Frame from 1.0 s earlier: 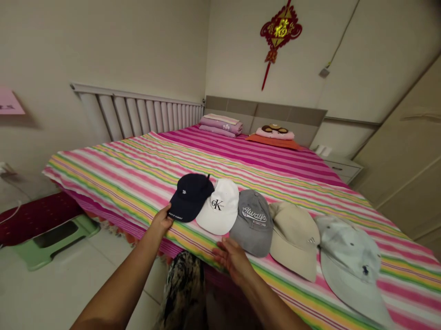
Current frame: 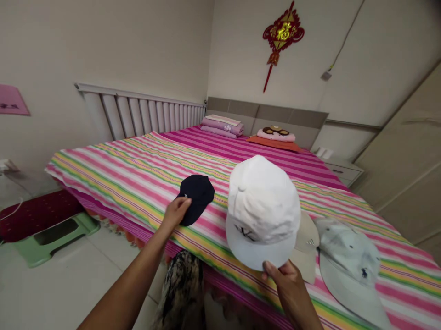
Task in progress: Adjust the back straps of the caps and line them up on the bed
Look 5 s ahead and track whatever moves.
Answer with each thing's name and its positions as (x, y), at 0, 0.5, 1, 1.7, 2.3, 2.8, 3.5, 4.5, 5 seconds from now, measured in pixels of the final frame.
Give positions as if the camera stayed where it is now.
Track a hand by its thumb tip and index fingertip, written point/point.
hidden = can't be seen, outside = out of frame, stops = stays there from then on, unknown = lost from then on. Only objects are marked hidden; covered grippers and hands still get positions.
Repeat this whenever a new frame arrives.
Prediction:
white CK cap: (262, 213) (271, 310) outside outside (251, 317) (251, 298) (202, 175) (193, 198) (193, 198)
gray Always cap: (256, 220) (256, 220) (256, 220) (256, 220) (256, 220) (256, 220) (256, 220) (256, 220) (237, 252)
left hand: (189, 200)/(190, 200) (250, 252)/(252, 242) (276, 279)/(273, 276) (283, 295)/(277, 295) (247, 239)/(243, 241) (217, 259)/(228, 266) (179, 204)/(181, 195) unknown
right hand: (264, 261)/(263, 266) (302, 275)/(286, 270) (295, 287)/(293, 299) (289, 290)/(293, 306) unknown

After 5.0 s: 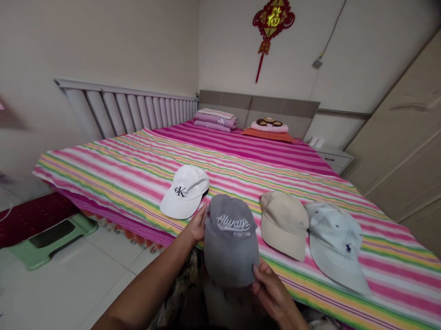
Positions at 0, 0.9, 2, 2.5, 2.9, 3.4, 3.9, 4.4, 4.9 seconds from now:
gray Always cap: (231, 238) (255, 292) (243, 291) (251, 290) (256, 294) (249, 290) (250, 289) (252, 296) (251, 295)
left hand: (211, 205)/(224, 211) (257, 251)/(257, 247) (260, 250)/(255, 250) (259, 247)/(258, 249) (261, 252)/(263, 254) (261, 249)/(258, 252) (260, 249)/(255, 248) (265, 257)/(258, 253) (261, 253)/(254, 249)
right hand: (251, 264)/(250, 260) (259, 259)/(263, 261) (267, 257)/(260, 254) (271, 249)/(266, 256) (271, 251)/(270, 260) (270, 261)/(259, 247) (280, 250)/(274, 249) (271, 255)/(268, 261) (272, 261)/(261, 244)

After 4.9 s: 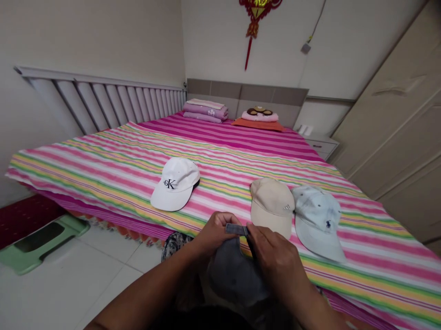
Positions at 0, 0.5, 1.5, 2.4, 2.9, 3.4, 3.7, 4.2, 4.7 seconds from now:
gray Always cap: (236, 271) (238, 273) (241, 259) (218, 247) (218, 222) (177, 142) (175, 175) (173, 180) (175, 181)
left hand: (245, 234)/(239, 231) (245, 236)/(243, 236) (222, 207)/(221, 209) (200, 249)/(211, 251) (195, 243)/(200, 238) (160, 160)/(162, 150) (160, 187)/(164, 179) (155, 198)/(156, 193) (152, 209)/(154, 214)
right hand: (255, 240)/(246, 226) (256, 233)/(247, 226) (274, 219)/(278, 229) (239, 185)/(239, 190) (256, 183)/(257, 188) (247, 238)/(244, 237) (247, 244)/(244, 244) (258, 238)/(255, 239) (274, 232)/(277, 234)

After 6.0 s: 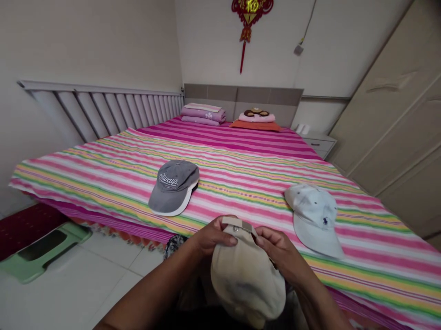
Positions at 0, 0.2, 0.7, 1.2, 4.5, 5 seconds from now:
beige cap: (247, 273) (244, 278) (244, 279) (245, 282) (248, 250) (257, 226)
left hand: (234, 243)/(237, 231) (231, 238)/(238, 231) (244, 237)/(246, 235) (241, 239)/(239, 238) (222, 234)/(229, 228) (206, 241)/(215, 235)
right hand: (260, 236)/(255, 238) (255, 236)/(260, 247) (253, 235)/(257, 246) (255, 229)/(262, 242) unknown

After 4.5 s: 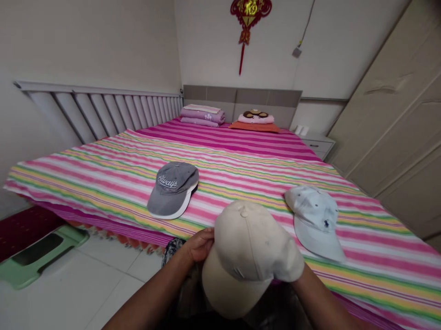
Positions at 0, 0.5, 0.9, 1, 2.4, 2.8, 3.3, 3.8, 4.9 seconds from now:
beige cap: (248, 254) (257, 229) (233, 207) (222, 190) (172, 181) stops
light blue cap: (316, 219) (316, 219) (316, 219) (316, 219) (316, 219) (297, 211) (261, 244) (255, 286) (247, 290)
left hand: (222, 238)/(229, 232) (206, 245)/(215, 238) (190, 223)/(195, 210) (182, 211)/(185, 199) (161, 228)/(163, 230) (215, 234)/(219, 238) (234, 220)/(240, 208) (241, 245)/(248, 236) (249, 238)/(247, 239)

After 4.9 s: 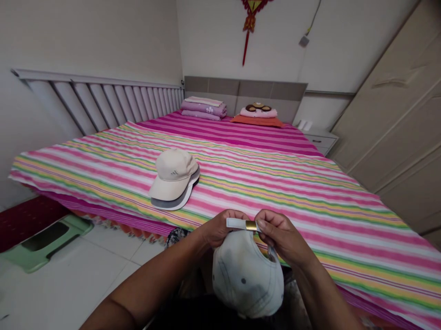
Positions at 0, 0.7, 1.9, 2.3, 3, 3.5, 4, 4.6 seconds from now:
light blue cap: (247, 272) (244, 270) (244, 257) (234, 239) (261, 237) (258, 225) (252, 208) (256, 208)
left hand: (249, 227)/(248, 228) (247, 230)/(245, 228) (236, 209)/(238, 214) (226, 190)/(229, 198) (224, 212)/(237, 214) (230, 228)/(238, 225) (219, 219)/(228, 213) (221, 214)/(226, 210)
right hand: (258, 220)/(260, 228) (254, 221)/(256, 230) (271, 201)/(268, 204) (254, 223)/(241, 227) (292, 210)/(283, 206) (295, 200)/(289, 193) (283, 206)/(281, 201) (276, 209)/(273, 200)

